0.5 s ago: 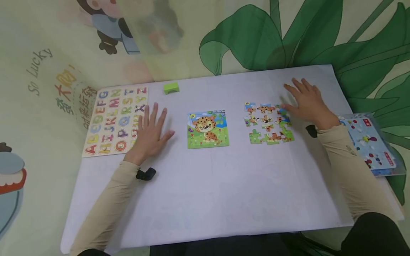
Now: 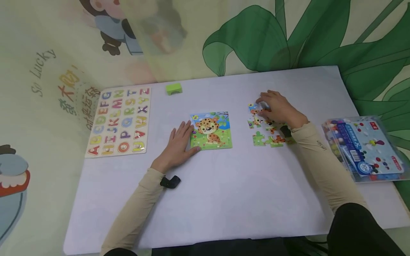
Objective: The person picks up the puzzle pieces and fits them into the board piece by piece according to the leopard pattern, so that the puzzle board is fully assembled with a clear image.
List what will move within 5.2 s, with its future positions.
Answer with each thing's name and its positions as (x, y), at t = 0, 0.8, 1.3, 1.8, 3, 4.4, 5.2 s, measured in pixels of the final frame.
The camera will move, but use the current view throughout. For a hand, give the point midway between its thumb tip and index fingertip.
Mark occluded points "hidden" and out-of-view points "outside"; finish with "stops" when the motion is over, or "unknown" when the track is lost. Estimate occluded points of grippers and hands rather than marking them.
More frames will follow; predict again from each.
blue corner puzzle piece with yellow bee: (254, 109) (252, 107) (252, 108) (244, 106) (197, 120) stops
right hand: (257, 108) (254, 107) (254, 107) (245, 105) (199, 120) (266, 108) (268, 110)

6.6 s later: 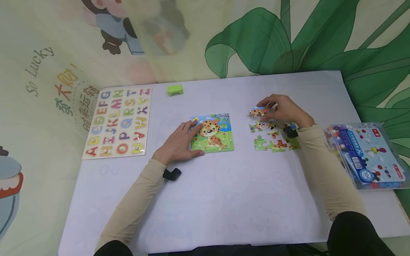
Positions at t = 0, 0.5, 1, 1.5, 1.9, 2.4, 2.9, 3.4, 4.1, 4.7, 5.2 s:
puzzle piece with leopard forehead and sky: (258, 112) (227, 117) (214, 120) (210, 121) stops
right hand: (259, 113) (230, 116) (214, 120) (210, 121) (210, 122) (210, 121) (211, 122) (210, 122) (230, 112) (292, 111) (289, 114)

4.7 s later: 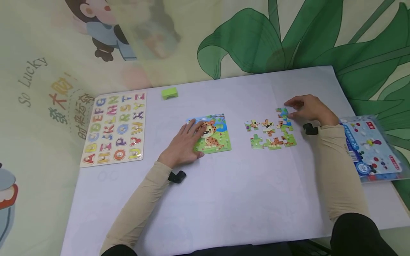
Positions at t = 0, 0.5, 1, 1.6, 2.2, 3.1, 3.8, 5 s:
blue and green corner puzzle piece: (283, 112) (283, 112) (284, 112) (281, 107) (233, 114) (219, 121) stops
left hand: (204, 139) (205, 139) (207, 138) (205, 137) (205, 137) (215, 136) stops
right hand: (287, 109) (284, 111) (285, 111) (283, 106) (235, 113) (218, 121) (219, 121) (253, 118)

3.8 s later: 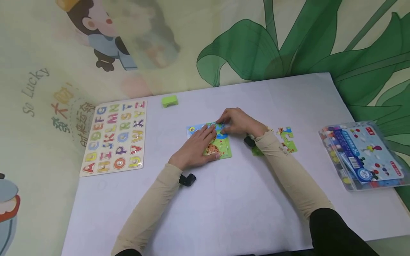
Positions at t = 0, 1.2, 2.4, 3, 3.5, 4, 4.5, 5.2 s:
edge puzzle piece with leopard cheek: (252, 132) (252, 132) (250, 130) (251, 130) (251, 131) (249, 131) (247, 127) (223, 131)
right hand: (219, 127) (252, 124) (252, 129) (253, 131) (252, 131) (251, 131) (249, 126) (222, 130)

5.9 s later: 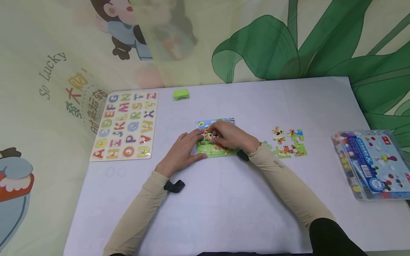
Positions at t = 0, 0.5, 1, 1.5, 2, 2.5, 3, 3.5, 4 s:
right hand: (209, 137) (211, 138) (255, 125) (280, 132) (279, 136) (279, 135) (276, 133) stops

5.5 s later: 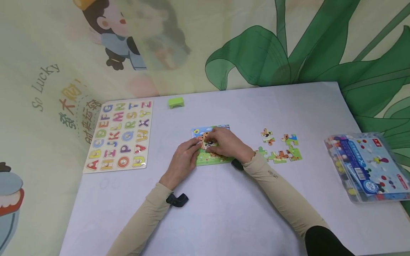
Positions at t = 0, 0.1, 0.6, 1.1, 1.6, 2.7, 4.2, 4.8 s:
puzzle piece with leopard face: (267, 136) (267, 136) (267, 136) (267, 136) (267, 136) (267, 135) (227, 138) (214, 141)
left hand: (199, 148) (198, 148) (198, 146) (197, 146) (198, 147) (207, 153) stops
right hand: (205, 147) (204, 148) (204, 146) (203, 145) (204, 145) (270, 136) (229, 140) (214, 143)

